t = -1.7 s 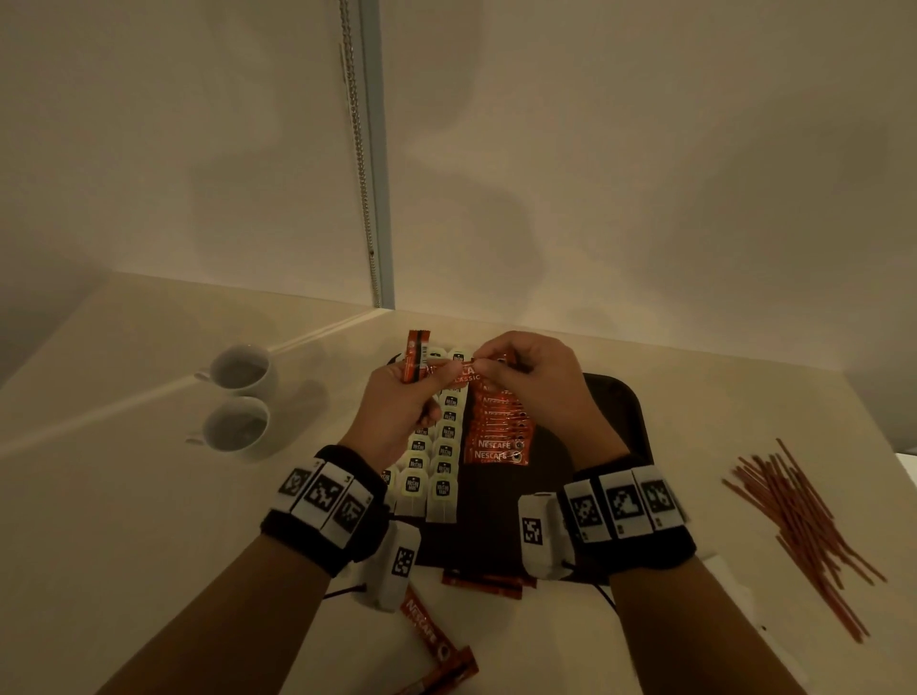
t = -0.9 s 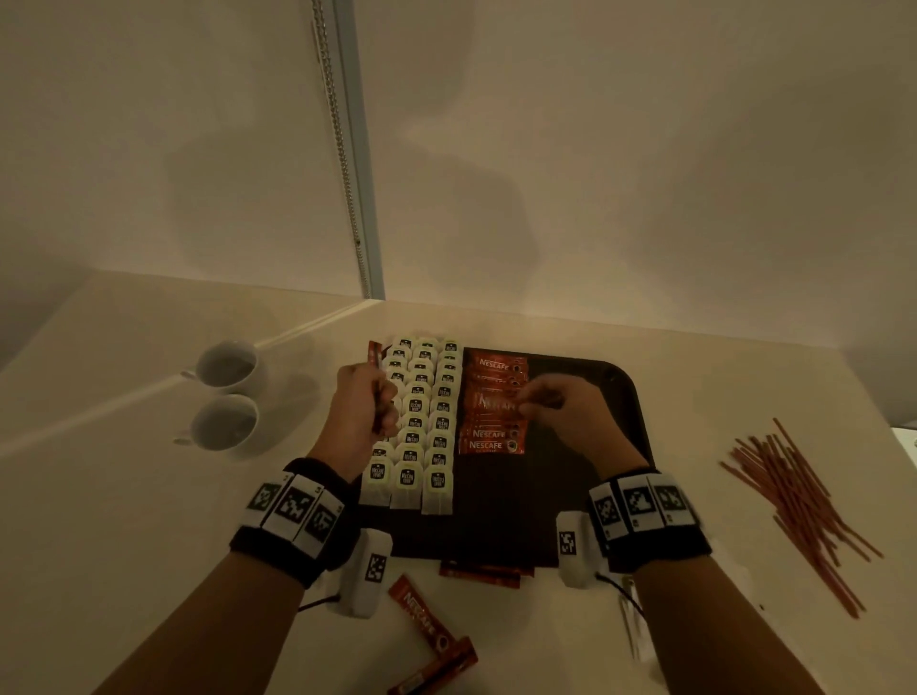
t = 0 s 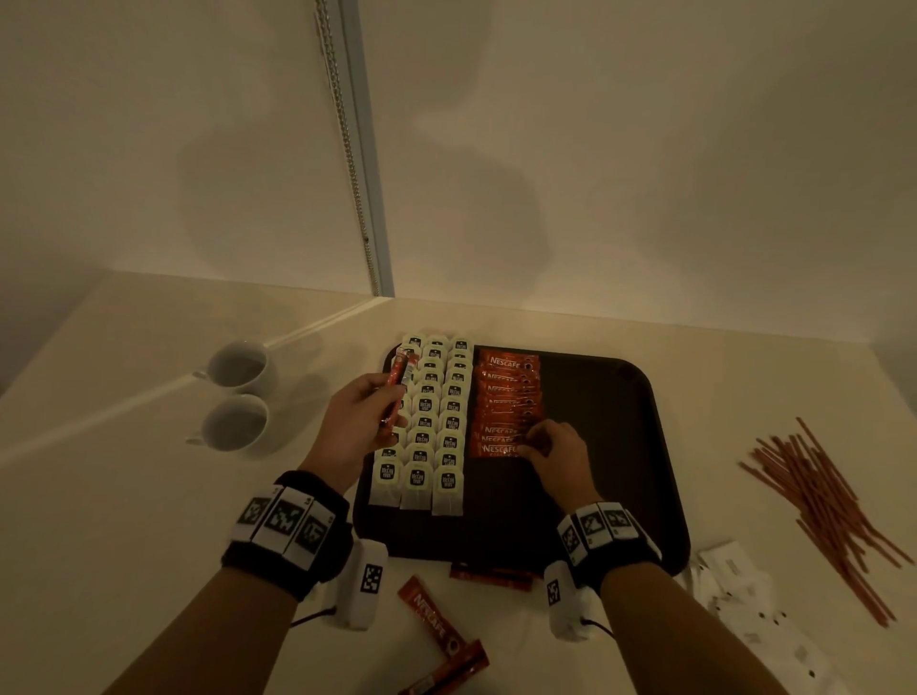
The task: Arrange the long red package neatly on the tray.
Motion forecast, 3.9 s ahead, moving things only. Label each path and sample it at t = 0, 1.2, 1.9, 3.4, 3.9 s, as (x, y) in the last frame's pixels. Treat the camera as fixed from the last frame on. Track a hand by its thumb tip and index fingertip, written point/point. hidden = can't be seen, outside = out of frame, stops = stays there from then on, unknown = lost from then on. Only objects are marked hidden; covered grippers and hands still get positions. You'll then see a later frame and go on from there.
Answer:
red Nescafe sachet: (393, 390) (458, 391) (457, 373) (502, 453) (501, 456)
left hand: (401, 386)/(406, 382) (453, 366)/(448, 348) (442, 374)/(445, 363) (240, 602)/(255, 595) (251, 599)/(268, 589)
right hand: (520, 447)/(527, 436) (462, 414)/(459, 397) (483, 380)/(480, 361) (519, 458)/(529, 449) (520, 452)/(534, 443)

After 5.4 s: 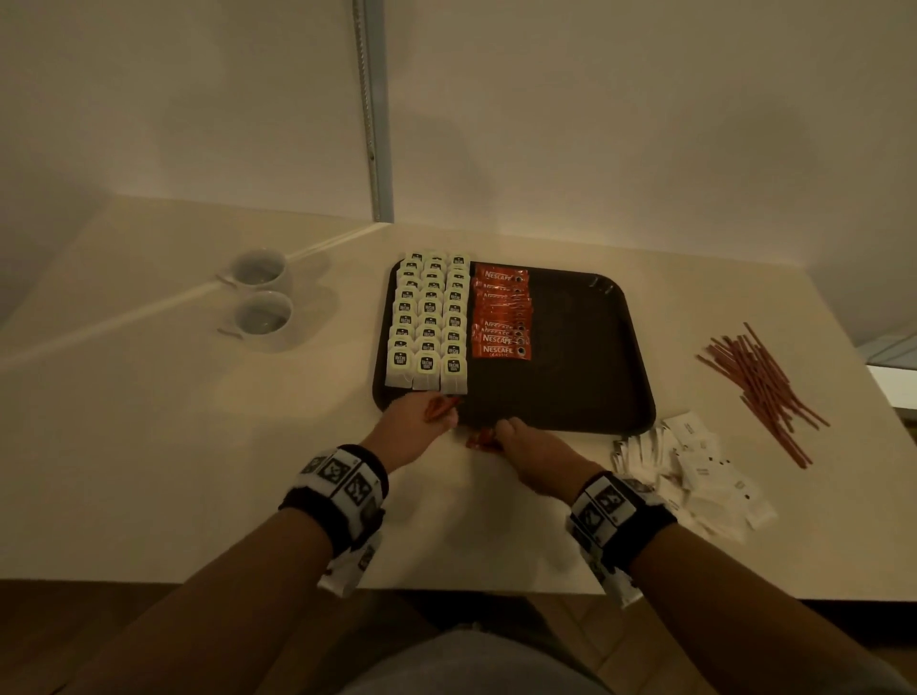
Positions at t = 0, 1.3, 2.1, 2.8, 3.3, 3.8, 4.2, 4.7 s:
red Nescafe sachet: (484, 440) (509, 226) (504, 344) (498, 349) (499, 352) (513, 318) stops
red Nescafe sachet: (443, 407) (445, 210) (414, 280) (423, 289) (455, 283) (470, 264) (480, 250) (492, 257)
red Nescafe sachet: hidden (461, 217) (389, 237) (399, 248) (422, 244) (446, 239) (435, 240) (450, 241)
red Nescafe sachet: hidden (434, 226) (408, 249) (387, 267) (399, 282) (424, 258) (417, 257) (429, 259)
left hand: (457, 414)/(453, 420) (491, 228)/(487, 224) (418, 257)/(431, 261) (415, 270)/(425, 267) (443, 284)/(437, 288) (472, 262)/(463, 263) (461, 248)/(462, 252) (473, 261)/(473, 265)
right hand: (499, 454)/(493, 435) (528, 226)/(523, 218) (523, 347)/(519, 340) (515, 350)/(520, 343) (517, 351)/(526, 341) (493, 263)/(490, 255) (504, 246)/(502, 239) (512, 254)/(513, 245)

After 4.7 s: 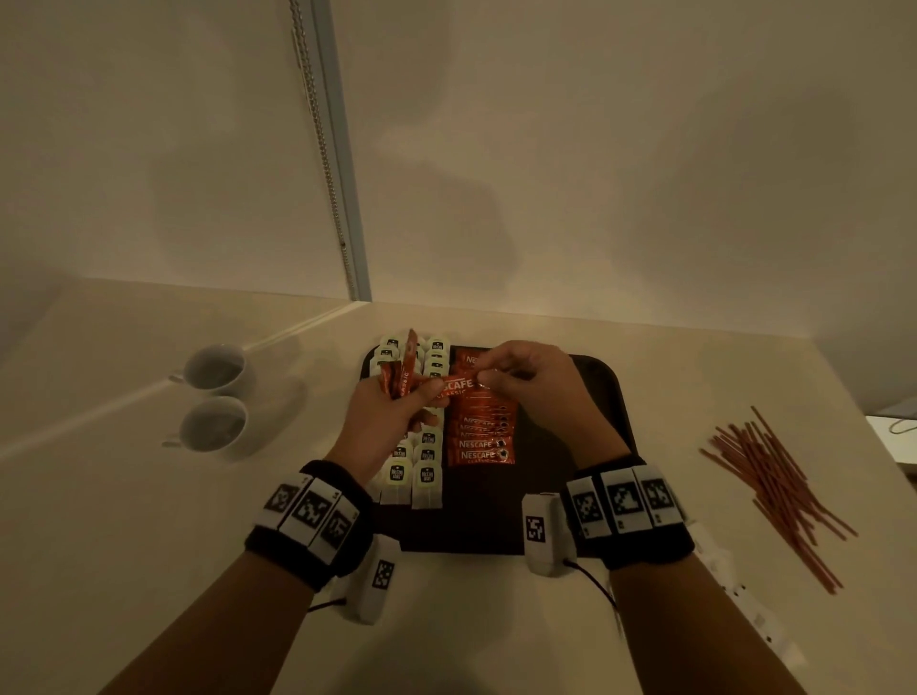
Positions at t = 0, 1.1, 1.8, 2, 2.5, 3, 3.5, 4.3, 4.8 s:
red Nescafe sachet: (454, 384) (474, 462) (481, 468) (481, 468) (481, 468) (481, 468) (481, 468) hidden hidden
red Nescafe sachet: (408, 363) (388, 379) (452, 384) (446, 381) (439, 386) (476, 422) (478, 477) stops
red Nescafe sachet: (387, 378) (358, 385) (396, 380) (385, 365) (387, 362) (376, 398) (363, 409) (421, 381) (441, 386)
left hand: (437, 379)/(437, 382) (385, 388)/(398, 393) (439, 384)/(436, 392) (433, 375)/(425, 378) (429, 371)/(424, 379) (376, 363)/(400, 387) (356, 396)/(379, 404) (408, 405)/(412, 392) (437, 398)/(432, 388)
right hand: (480, 373)/(480, 364) (498, 457)/(504, 449) (464, 386)/(460, 373) (461, 391)/(456, 375) (465, 390)/(457, 379) (498, 427)/(499, 420) (498, 479)/(501, 472) (500, 460)/(515, 450) (487, 376)/(468, 349)

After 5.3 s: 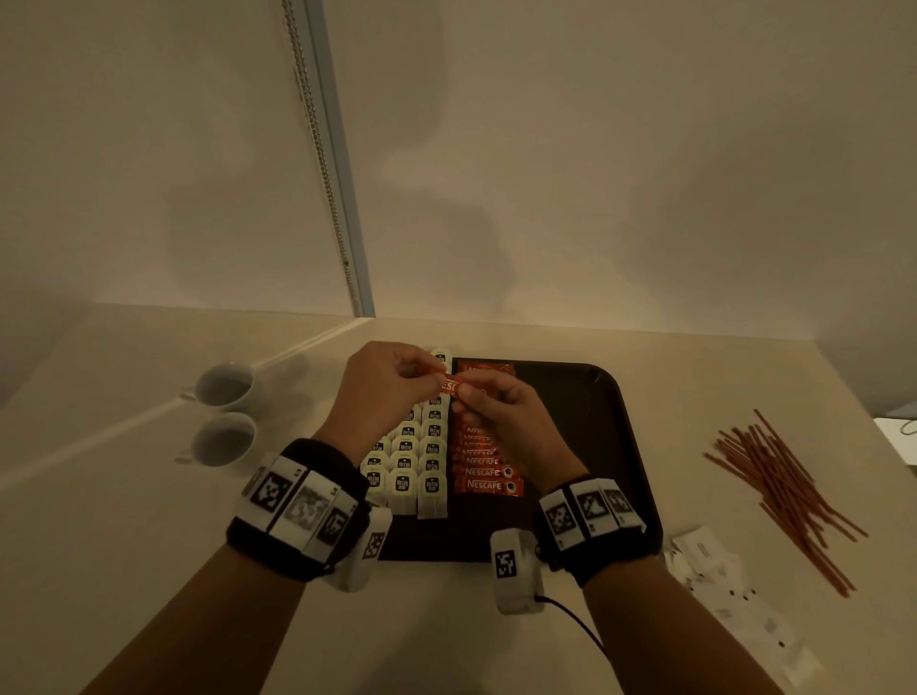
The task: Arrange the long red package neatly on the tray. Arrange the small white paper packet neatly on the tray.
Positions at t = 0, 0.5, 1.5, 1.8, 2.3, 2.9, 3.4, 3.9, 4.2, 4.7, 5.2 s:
red Nescafe sachet: (450, 385) (445, 387) (484, 489) stops
pile of white paper packets: (732, 600) (732, 600) (732, 600) (732, 600) (732, 600) (732, 600) (692, 620) (688, 623) (642, 657) (525, 653) (474, 642)
left hand: (445, 378)/(448, 369) (431, 378)/(433, 368) (336, 535)/(334, 496) (488, 506)/(481, 422) (484, 496)/(481, 422) (475, 533)/(470, 451) (409, 521)/(423, 499) (266, 648)/(286, 628) (248, 680)/(271, 664) outside/(257, 682) outside
right hand: (466, 389)/(455, 377) (466, 393)/(458, 379) (503, 491)/(516, 482) (500, 488)/(516, 480) (515, 415)/(530, 407) (516, 403)/(537, 389) (694, 601)/(716, 547) (644, 620)/(674, 556) (595, 658)/(619, 580) (478, 688)/(491, 593) (446, 659)/(472, 557)

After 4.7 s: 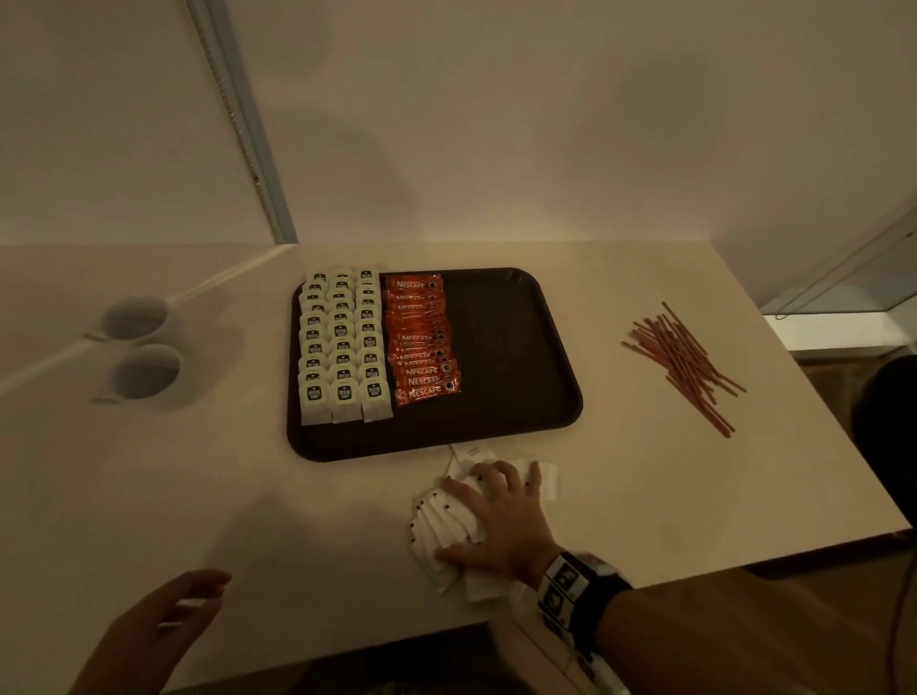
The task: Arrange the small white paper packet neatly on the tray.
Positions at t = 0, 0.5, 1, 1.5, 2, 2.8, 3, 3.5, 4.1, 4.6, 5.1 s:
pile of white paper packets: (479, 524) (433, 521) (437, 536) (425, 538) (453, 515) stops
stack of white paper packets: hidden hidden hidden (404, 488) (393, 491) (381, 285) (385, 273) (374, 271) (384, 279) (366, 300) (358, 294)
small white paper packet: hidden hidden hidden hidden hidden (361, 235) (373, 212) (417, 209) (431, 228) (468, 250) (452, 250)
left hand: (213, 604)/(226, 585) (202, 616)/(217, 598) (211, 605)/(225, 587) (208, 578)/(221, 560) (237, 521)/(257, 509) (387, 246)/(423, 265) (381, 230)/(416, 251) (409, 262)/(408, 248) (426, 281)/(419, 265) (376, 273)/(382, 269) (355, 286)/(370, 274)
right hand: (438, 549)/(443, 476) (405, 525)/(422, 445) (420, 535)/(379, 482) (395, 512)/(387, 487) (391, 510)/(371, 485) (379, 309)/(363, 239) (385, 288)/(377, 217) (420, 255)/(423, 221) (442, 261)/(440, 252) (477, 280)/(474, 267) (463, 274)/(476, 264)

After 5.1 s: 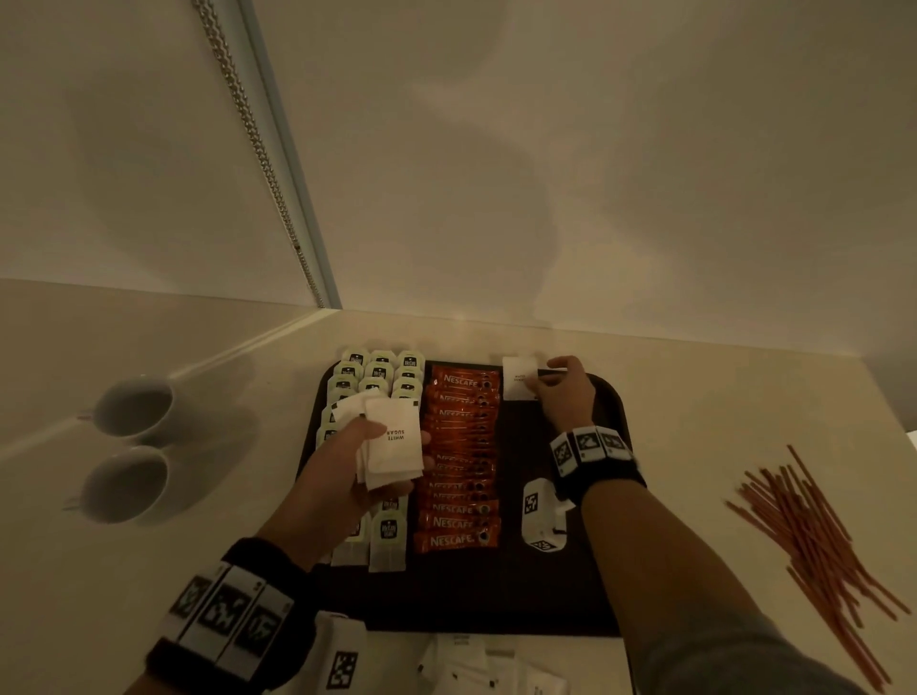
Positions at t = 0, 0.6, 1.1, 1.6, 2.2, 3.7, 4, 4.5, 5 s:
stack of white paper packets: (387, 436) (395, 407) (408, 412) (394, 430) (379, 428) (406, 423) (399, 418) (372, 425) (369, 429)
small white paper packet: (394, 434) (419, 401) (467, 416) (553, 373) stops
small white paper packet: hidden hidden hidden (403, 438) (386, 435) (463, 451) (462, 423) (533, 391) (517, 388)
left hand: (385, 423)/(407, 411) (404, 395)/(404, 377) (449, 415)/(441, 395) (402, 408)/(415, 399) (384, 407)/(398, 398) (449, 438)/(448, 420) (437, 423)/(430, 405) (400, 412)/(402, 406) (364, 411)/(392, 400)
right hand: (529, 379)/(547, 365) (486, 359)/(484, 367) (464, 406)/(460, 373) (552, 386)/(542, 377) (567, 384)/(568, 391) (452, 428)/(454, 378) (464, 422)/(466, 402) (541, 395)/(551, 384) (523, 385)/(542, 377)

